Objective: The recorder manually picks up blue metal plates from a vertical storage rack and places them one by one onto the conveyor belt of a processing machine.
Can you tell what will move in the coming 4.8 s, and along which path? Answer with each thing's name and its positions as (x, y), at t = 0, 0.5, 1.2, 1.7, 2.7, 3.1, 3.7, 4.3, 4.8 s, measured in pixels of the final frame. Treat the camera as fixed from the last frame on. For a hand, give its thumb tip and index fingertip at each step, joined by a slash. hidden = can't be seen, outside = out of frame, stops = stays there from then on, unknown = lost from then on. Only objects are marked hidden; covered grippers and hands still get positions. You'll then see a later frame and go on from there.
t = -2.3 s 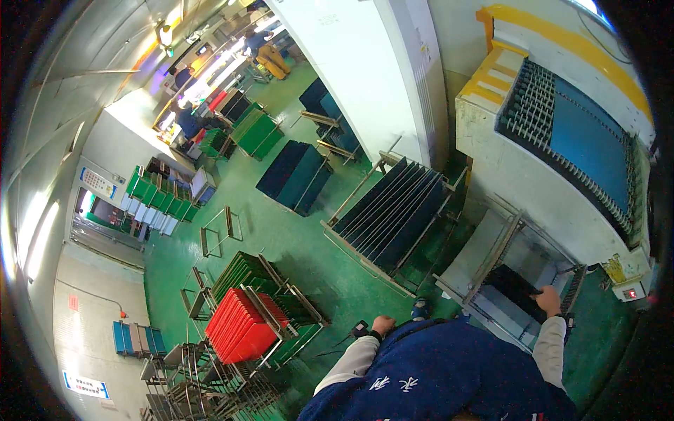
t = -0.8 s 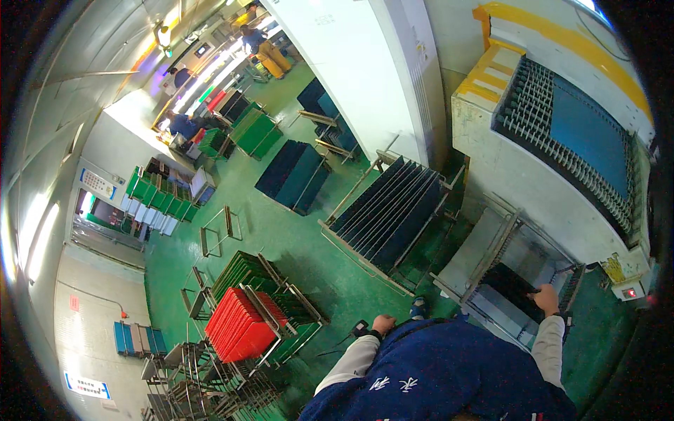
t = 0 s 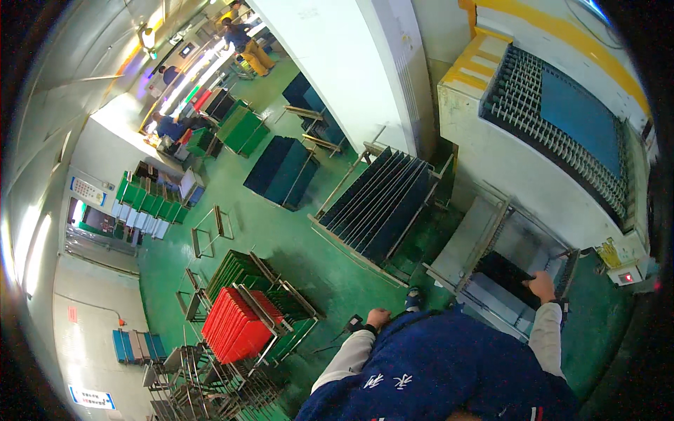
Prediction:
blue metal plate: (509, 278) (509, 279) (587, 226) (595, 197) (596, 170) (597, 169) (597, 165) (599, 162) (599, 159)
right hand: (525, 284)/(534, 279) (526, 284)/(535, 280) (601, 264)/(604, 254) (595, 236)/(593, 236) (573, 208)/(569, 212) (573, 206)/(568, 208) (573, 199)/(569, 202) (573, 194)/(570, 197) (574, 192)/(570, 196)

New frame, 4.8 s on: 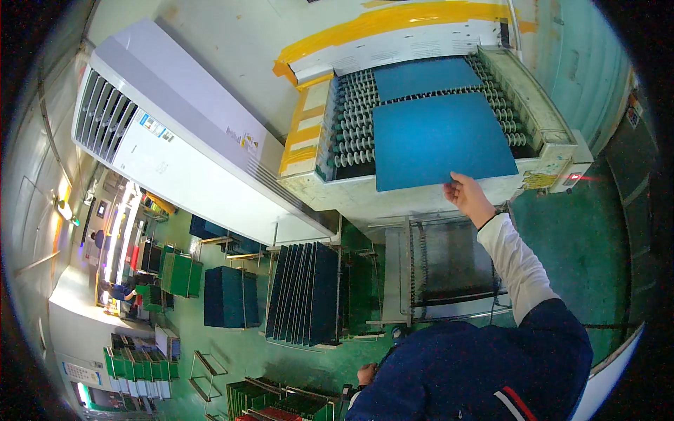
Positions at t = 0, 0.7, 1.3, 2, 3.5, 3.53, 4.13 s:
left hand: (376, 365)/(374, 366) (373, 369)/(374, 368) (370, 366)/(370, 364) (362, 357)/(361, 355) (368, 362)/(369, 358) stops
right hand: (454, 173)/(453, 178) (455, 230)/(455, 236) (465, 286)/(473, 274) stops

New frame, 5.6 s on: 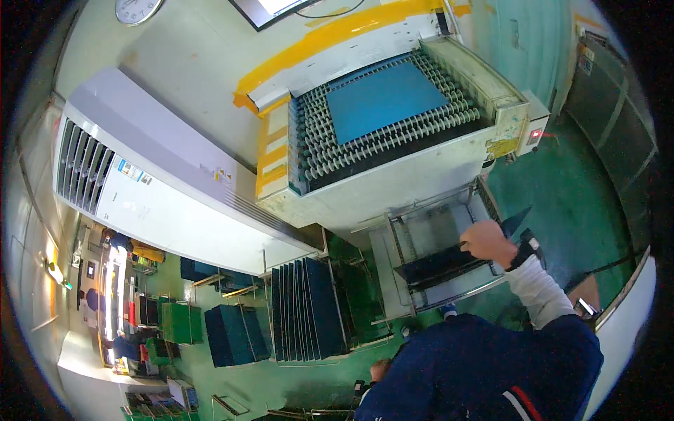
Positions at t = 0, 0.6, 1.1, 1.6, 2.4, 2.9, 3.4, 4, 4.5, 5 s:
blue metal plate: (455, 256) (424, 163) (424, 151) (414, 146) (410, 137) (408, 135) (407, 132) (405, 130) (403, 127) (400, 126)
right hand: (466, 247)/(472, 244) (473, 183)/(469, 179) (458, 185)/(457, 187) (442, 190)/(445, 196) (434, 186)/(436, 192) (431, 181)/(432, 188) (426, 177)/(428, 186) (423, 173)/(424, 181) (421, 170)/(422, 177) (419, 166)/(419, 174)

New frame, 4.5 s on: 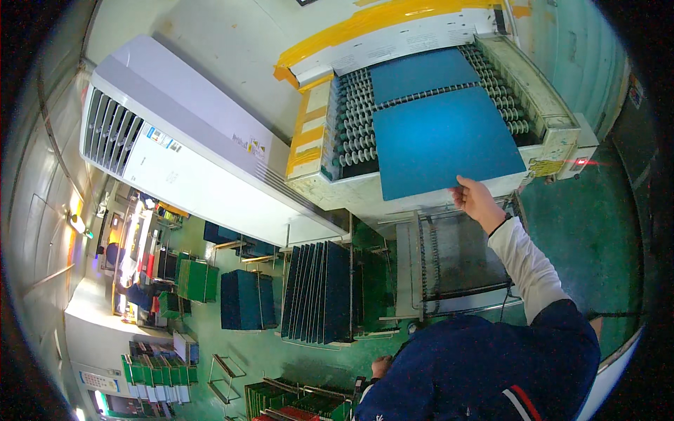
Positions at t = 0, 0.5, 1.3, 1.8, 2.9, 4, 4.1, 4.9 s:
blue metal plate: (448, 141) (444, 139) (415, 143) stops
right hand: (460, 176)/(459, 184) (458, 172)/(457, 180) (461, 278)/(465, 275) (468, 288)/(481, 285) (474, 286)/(481, 278) stops

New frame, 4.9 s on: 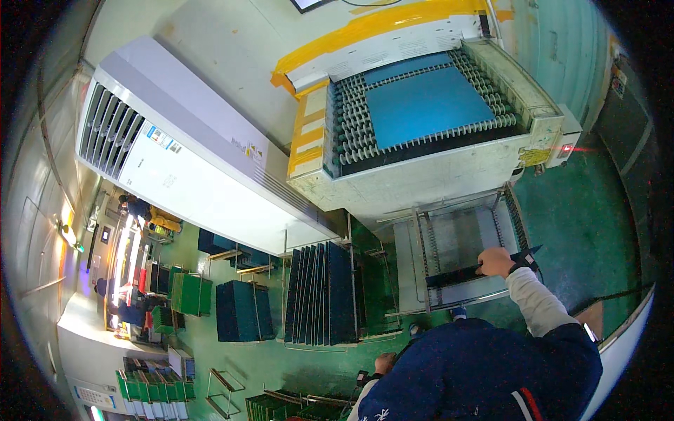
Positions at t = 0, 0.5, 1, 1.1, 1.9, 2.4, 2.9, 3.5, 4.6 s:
blue metal plate: (474, 272) (474, 271) (475, 272) (475, 273) (475, 169) (474, 160) (465, 158) (459, 155) (455, 147)
right hand: (478, 273)/(483, 265) (478, 273)/(483, 265) (479, 274)/(484, 266) (480, 274)/(484, 267) (523, 186)/(520, 182) (502, 186)/(500, 183) (489, 188)/(490, 191) (484, 185)/(484, 189) (477, 175)/(478, 179)

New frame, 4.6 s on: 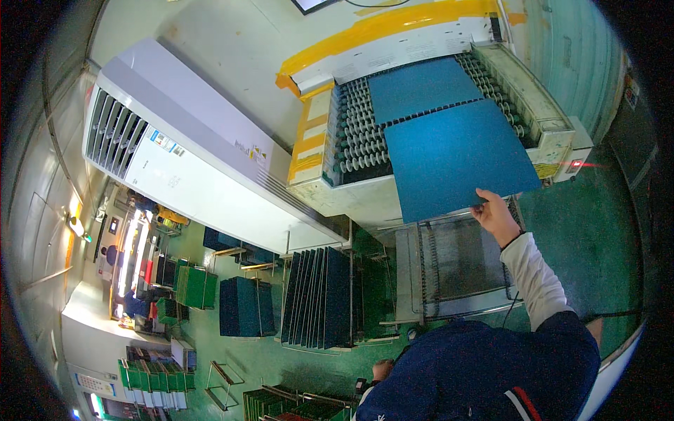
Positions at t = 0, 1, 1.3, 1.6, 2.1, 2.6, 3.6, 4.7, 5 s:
blue metal plate: (459, 159) (457, 151) (455, 149) (446, 147) (453, 145) (451, 142) (445, 130) stops
right hand: (480, 189)/(481, 194) (474, 181)/(476, 184) (473, 179)/(474, 182) (469, 175)/(471, 180) (470, 173)/(473, 178) (474, 171)/(473, 177) (478, 295)/(478, 291) (477, 293)/(478, 285) (477, 293)/(479, 285)

